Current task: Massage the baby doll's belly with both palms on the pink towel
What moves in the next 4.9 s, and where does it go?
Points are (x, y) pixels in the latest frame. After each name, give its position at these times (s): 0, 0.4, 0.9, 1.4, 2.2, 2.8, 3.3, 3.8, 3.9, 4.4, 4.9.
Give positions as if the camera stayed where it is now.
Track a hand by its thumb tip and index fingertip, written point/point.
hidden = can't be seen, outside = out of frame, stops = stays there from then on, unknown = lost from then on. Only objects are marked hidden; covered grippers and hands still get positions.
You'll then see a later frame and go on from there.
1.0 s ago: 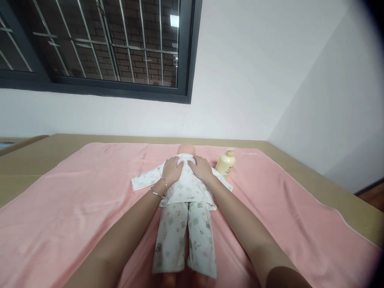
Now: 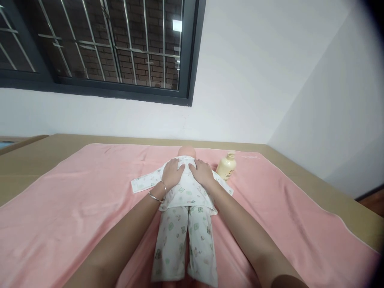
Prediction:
left hand: (183, 164)/(180, 160) (180, 166)/(182, 166) (182, 165)/(180, 160) (181, 167)/(183, 161) (185, 166)/(187, 165) (184, 164)/(182, 160) stops
right hand: (190, 163)/(193, 162) (187, 172)/(187, 166) (188, 165)/(193, 161) (189, 168)/(188, 171) (189, 167)/(187, 166) (190, 163)/(191, 163) (190, 164)/(190, 161) (190, 164)/(190, 161) (190, 164)/(191, 162) (190, 164)/(191, 160) (184, 167)/(185, 159)

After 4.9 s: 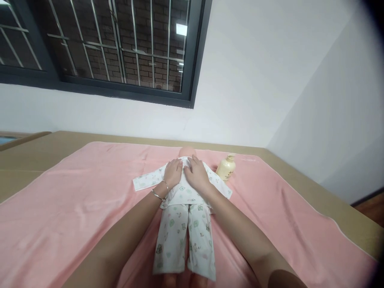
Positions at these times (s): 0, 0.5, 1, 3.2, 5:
baby doll in white patterned pajamas: (187, 196) (186, 195) (186, 195) (171, 189) (171, 189)
left hand: (180, 161)/(183, 162) (181, 161)/(183, 161) (181, 162)/(182, 159) (183, 175)/(202, 168) (190, 160)/(205, 160)
right hand: (185, 167)/(186, 159) (185, 168)/(185, 160) (184, 169)/(184, 161) (186, 237)/(189, 176) (202, 164)/(198, 148)

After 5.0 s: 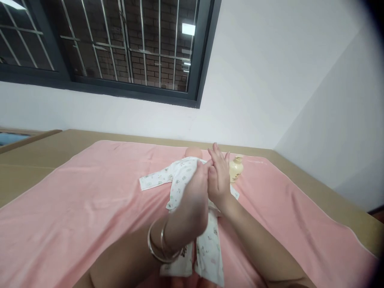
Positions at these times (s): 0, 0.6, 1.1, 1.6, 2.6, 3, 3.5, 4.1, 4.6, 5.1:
baby doll in white patterned pajamas: (181, 190) (194, 198) stops
left hand: (199, 161)/(214, 161) (187, 157)/(191, 158) (182, 157)/(189, 161) (185, 157)/(190, 161) (191, 163)/(192, 161) (192, 164)/(190, 161) (191, 164)/(193, 162) (192, 166)/(193, 163) (196, 169)/(198, 169) (193, 165)/(190, 162)
right hand: (211, 165)/(206, 148) (189, 171)/(183, 164) (188, 174)/(189, 164) (193, 169)/(197, 162) (196, 165)/(196, 161) (198, 165)/(199, 161) (196, 166)/(194, 162) (195, 168)/(193, 162) (196, 171)/(193, 169) (197, 165)/(197, 164)

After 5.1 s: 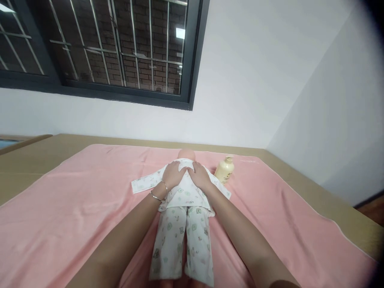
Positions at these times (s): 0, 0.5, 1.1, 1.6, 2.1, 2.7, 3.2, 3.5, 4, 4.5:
baby doll in white patterned pajamas: (186, 198) (186, 198) (186, 201) (185, 207) (187, 202) (186, 199) (186, 202) (186, 199) stops
left hand: (185, 167)/(183, 164) (185, 167)/(183, 164) (186, 167)/(178, 168) (184, 174)/(183, 177) (186, 167)/(183, 167) (185, 166)/(179, 164) (187, 177)/(188, 173) (187, 167)/(182, 165) stops
right hand: (189, 167)/(190, 166) (189, 167)/(190, 166) (189, 169)/(188, 162) (188, 176)/(186, 176) (190, 166)/(189, 169) (188, 168)/(190, 164) (186, 180)/(186, 167) (190, 167)/(188, 165) stops

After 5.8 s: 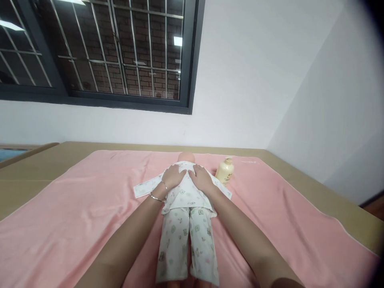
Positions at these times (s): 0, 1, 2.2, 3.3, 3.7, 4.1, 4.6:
left hand: (185, 169)/(182, 166) (185, 171)/(182, 166) (185, 169)/(182, 165) (185, 169)/(181, 166) (184, 169)/(182, 167) (186, 173)/(185, 174) (185, 169)/(184, 166)

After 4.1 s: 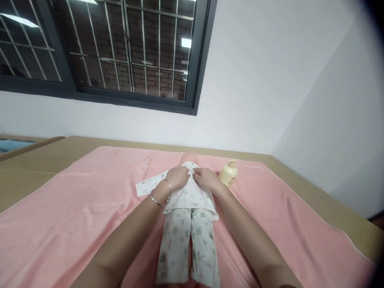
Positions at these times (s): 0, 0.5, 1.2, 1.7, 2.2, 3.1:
left hand: (189, 174)/(188, 175) (188, 169)/(186, 167) (189, 169)/(185, 168) (188, 173)/(191, 173) (188, 171)/(184, 169) (179, 172)/(179, 164)
right hand: (194, 173)/(191, 174) (193, 169)/(195, 165) (191, 172)/(193, 165) (191, 176)/(187, 170) (192, 171)/(193, 167) (186, 174)/(184, 167)

